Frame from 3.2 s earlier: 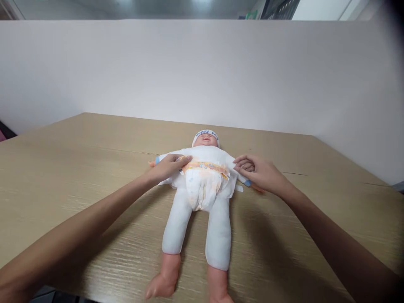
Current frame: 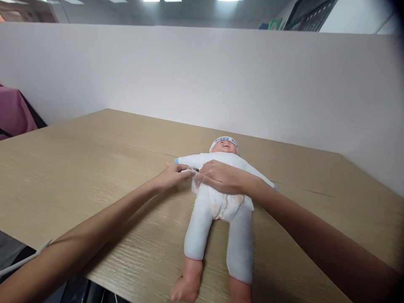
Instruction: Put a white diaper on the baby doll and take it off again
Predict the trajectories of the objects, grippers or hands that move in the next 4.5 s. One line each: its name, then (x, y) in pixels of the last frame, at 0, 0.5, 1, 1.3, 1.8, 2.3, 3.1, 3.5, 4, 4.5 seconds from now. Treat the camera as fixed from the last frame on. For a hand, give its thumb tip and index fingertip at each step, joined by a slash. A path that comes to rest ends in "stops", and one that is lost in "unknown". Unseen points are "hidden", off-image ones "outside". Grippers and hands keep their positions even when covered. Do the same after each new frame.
left hand: (195, 172)/(185, 178) (215, 168)/(203, 176) (208, 172)/(201, 168) (210, 168)/(205, 169) (206, 169)/(204, 167) (221, 225)/(205, 221) (221, 216)/(209, 215) (216, 212)/(201, 201) (213, 214)/(200, 196) (212, 210)/(197, 196)
right hand: (195, 175)/(199, 187) (217, 161)/(222, 174) (213, 170)/(221, 177) (214, 169)/(222, 176) (226, 169)/(229, 168) (235, 232)/(242, 241) (228, 226)/(230, 225) (234, 219)/(248, 212) (236, 220)/(241, 220) (234, 221)/(236, 225)

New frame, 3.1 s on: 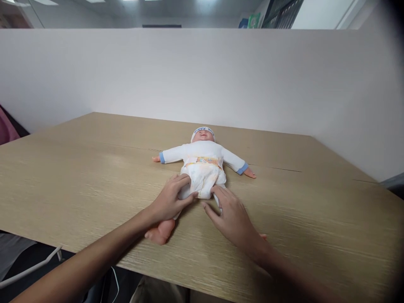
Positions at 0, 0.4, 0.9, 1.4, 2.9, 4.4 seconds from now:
left hand: (199, 192)/(190, 194) (195, 191)/(183, 183) (193, 192)/(182, 180) (192, 189)/(180, 180) (191, 185)/(191, 185) (180, 159)/(174, 149)
right hand: (206, 201)/(209, 200) (211, 194)/(223, 187) (213, 195)/(218, 195) (210, 195)/(214, 199) (210, 193)/(212, 194) (230, 165)/(234, 155)

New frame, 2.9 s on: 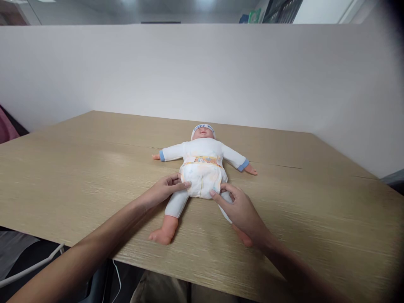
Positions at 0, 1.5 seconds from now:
left hand: (192, 182)/(192, 182) (180, 157)/(175, 146)
right hand: (211, 190)/(212, 191) (231, 162)/(234, 152)

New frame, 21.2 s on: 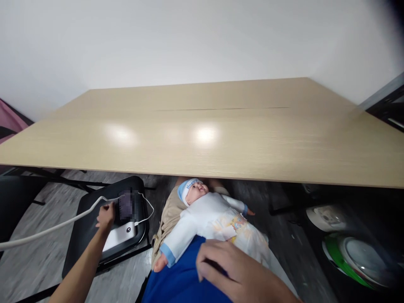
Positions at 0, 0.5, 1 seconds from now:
white diaper with orange print: (243, 237) (242, 246) (246, 245)
left hand: (117, 199)/(115, 208) (218, 258)/(227, 239) (241, 242)/(240, 239)
right hand: (199, 261)/(203, 276) (241, 220)/(237, 215) (245, 207)/(245, 214)

